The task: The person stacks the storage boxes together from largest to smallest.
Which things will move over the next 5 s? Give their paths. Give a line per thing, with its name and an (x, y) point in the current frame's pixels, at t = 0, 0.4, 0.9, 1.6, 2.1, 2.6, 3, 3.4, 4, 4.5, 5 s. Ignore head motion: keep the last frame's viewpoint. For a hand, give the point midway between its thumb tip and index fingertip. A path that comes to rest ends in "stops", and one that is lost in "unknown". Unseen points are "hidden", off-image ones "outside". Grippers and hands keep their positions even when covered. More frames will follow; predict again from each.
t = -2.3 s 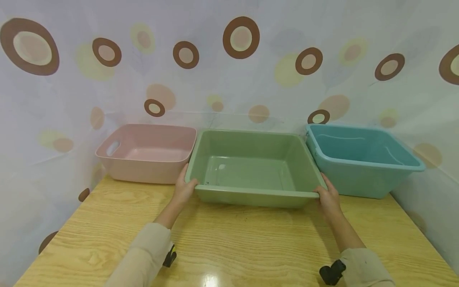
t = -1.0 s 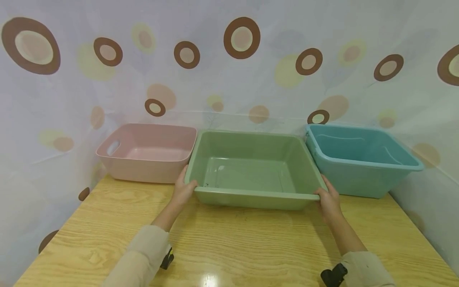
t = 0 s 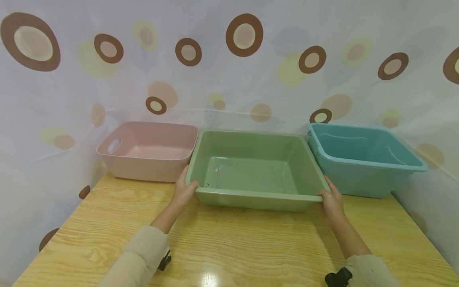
green plastic storage box: (256, 171) (255, 171) (256, 173) (256, 174) (257, 175) (257, 176) (257, 177) (256, 178) stops
left hand: (199, 173) (199, 174) (199, 175) (198, 177) (198, 177) (198, 178) (198, 180) (198, 180) (197, 183) stops
right hand: (324, 183) (324, 184) (326, 186) (327, 188) (326, 189) (328, 191) (328, 192) (328, 191) (329, 193) stops

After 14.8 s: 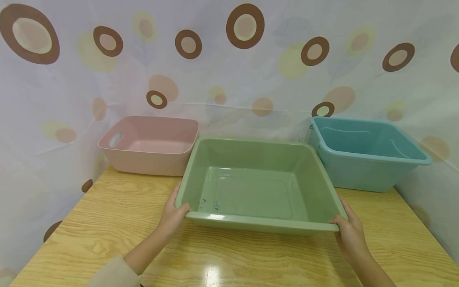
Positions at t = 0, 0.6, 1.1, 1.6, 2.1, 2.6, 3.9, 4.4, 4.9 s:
left hand: (192, 192) (192, 194) (191, 195) (191, 197) (191, 197) (190, 197) (190, 195) (177, 191) (160, 186)
right hand: (336, 205) (336, 206) (337, 209) (338, 210) (338, 211) (338, 211) (351, 203) (352, 199) (333, 196)

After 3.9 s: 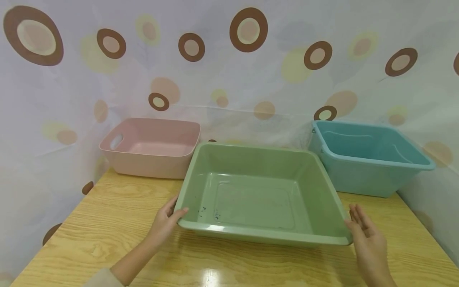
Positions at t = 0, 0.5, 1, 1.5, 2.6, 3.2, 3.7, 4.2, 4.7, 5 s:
left hand: (192, 198) (178, 194) (161, 189) (143, 188) (115, 179) (103, 172) (105, 162) (106, 158) (107, 151) (107, 150)
right hand: (354, 208) (356, 204) (337, 200) (313, 197) (266, 190) (239, 179) (224, 165) (207, 156) (206, 146) (205, 144)

